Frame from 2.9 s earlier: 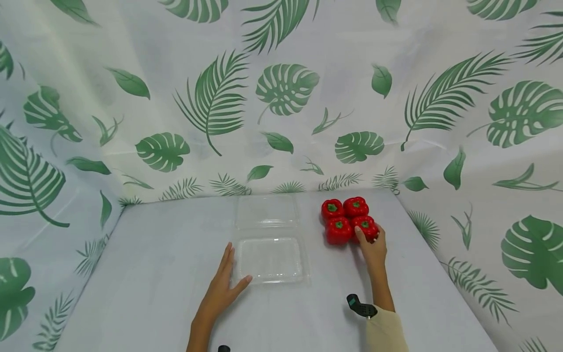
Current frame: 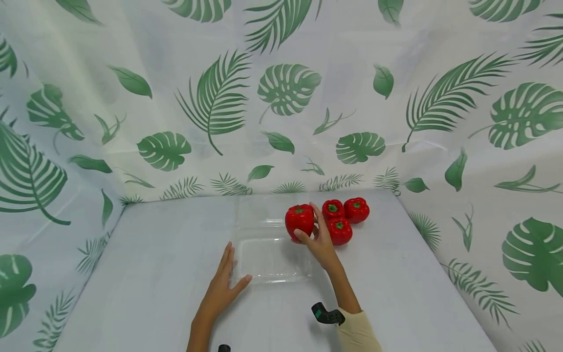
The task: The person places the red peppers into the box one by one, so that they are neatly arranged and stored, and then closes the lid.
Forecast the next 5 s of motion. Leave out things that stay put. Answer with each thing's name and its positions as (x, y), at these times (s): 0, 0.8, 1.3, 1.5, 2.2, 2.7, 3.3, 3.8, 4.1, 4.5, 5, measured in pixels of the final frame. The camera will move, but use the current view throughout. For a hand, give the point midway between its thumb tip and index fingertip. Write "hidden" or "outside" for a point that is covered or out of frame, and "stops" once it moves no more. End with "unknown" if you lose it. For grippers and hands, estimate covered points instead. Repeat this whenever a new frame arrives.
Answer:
red bell pepper: (300, 222) (265, 238) (258, 239) stops
right hand: (312, 218) (275, 233) (265, 236) (264, 237) (262, 237) (264, 236) (264, 237) (264, 236) (266, 236) (275, 230) (315, 211)

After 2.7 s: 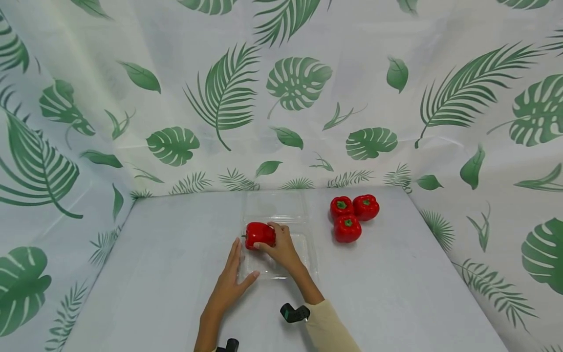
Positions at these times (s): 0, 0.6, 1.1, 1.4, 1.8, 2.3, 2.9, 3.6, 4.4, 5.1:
right hand: (272, 233) (271, 234) (271, 232) (274, 232) (283, 227) (323, 208) (359, 216) (356, 223) (363, 225) (359, 220)

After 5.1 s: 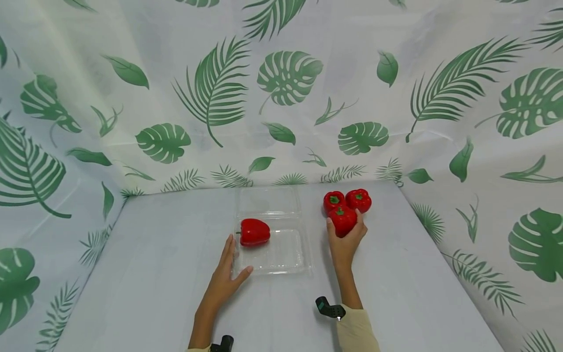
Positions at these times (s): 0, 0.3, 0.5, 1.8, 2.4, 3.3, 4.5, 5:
red bell pepper: (342, 220) (336, 218) (330, 218) (294, 221) (289, 225) (286, 227) (285, 231) (285, 232)
right hand: (351, 215) (345, 215) (338, 215) (303, 220) (297, 222) (293, 225) (293, 229) (292, 230)

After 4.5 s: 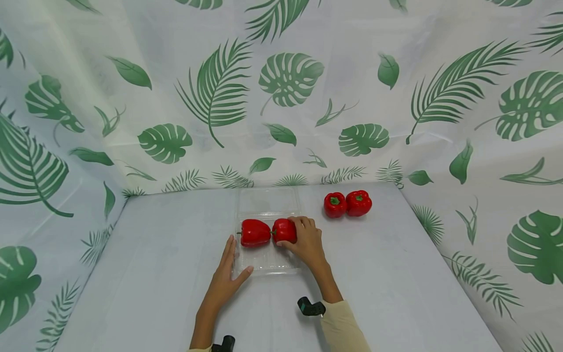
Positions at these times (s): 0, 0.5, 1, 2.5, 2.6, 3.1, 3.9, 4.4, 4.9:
red bell pepper: (358, 202) (358, 202) (358, 202) (358, 202) (358, 202) (359, 202) (353, 196) (328, 182) (328, 182)
right hand: (293, 230) (293, 231) (295, 232) (311, 217) (321, 215) (361, 212) (363, 204) (367, 203) (348, 177)

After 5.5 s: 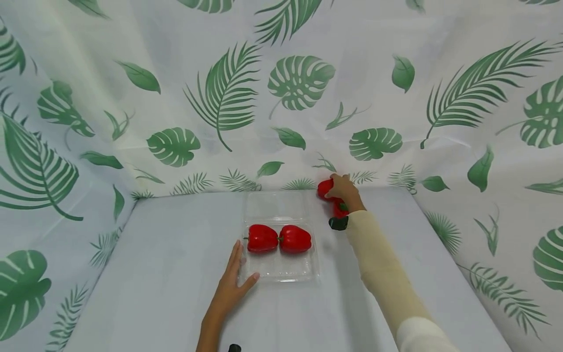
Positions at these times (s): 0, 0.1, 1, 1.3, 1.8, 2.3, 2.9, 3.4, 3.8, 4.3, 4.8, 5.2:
red bell pepper: (328, 190) (327, 189) (335, 185) (340, 178) (346, 171) (344, 178) (341, 192) (323, 211) (314, 216) (297, 234) (289, 243) (279, 255)
right hand: (338, 188) (339, 188) (345, 182) (348, 174) (355, 165) (353, 169) (350, 183) (333, 200) (330, 206) (313, 220) (302, 234) (287, 250)

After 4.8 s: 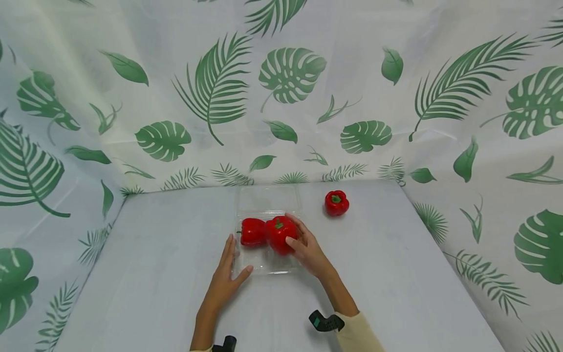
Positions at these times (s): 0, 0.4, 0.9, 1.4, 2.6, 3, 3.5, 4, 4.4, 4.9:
red bell pepper: (282, 235) (272, 246) (261, 249) (256, 253) stops
right hand: (295, 227) (280, 243) (269, 246) (263, 252) stops

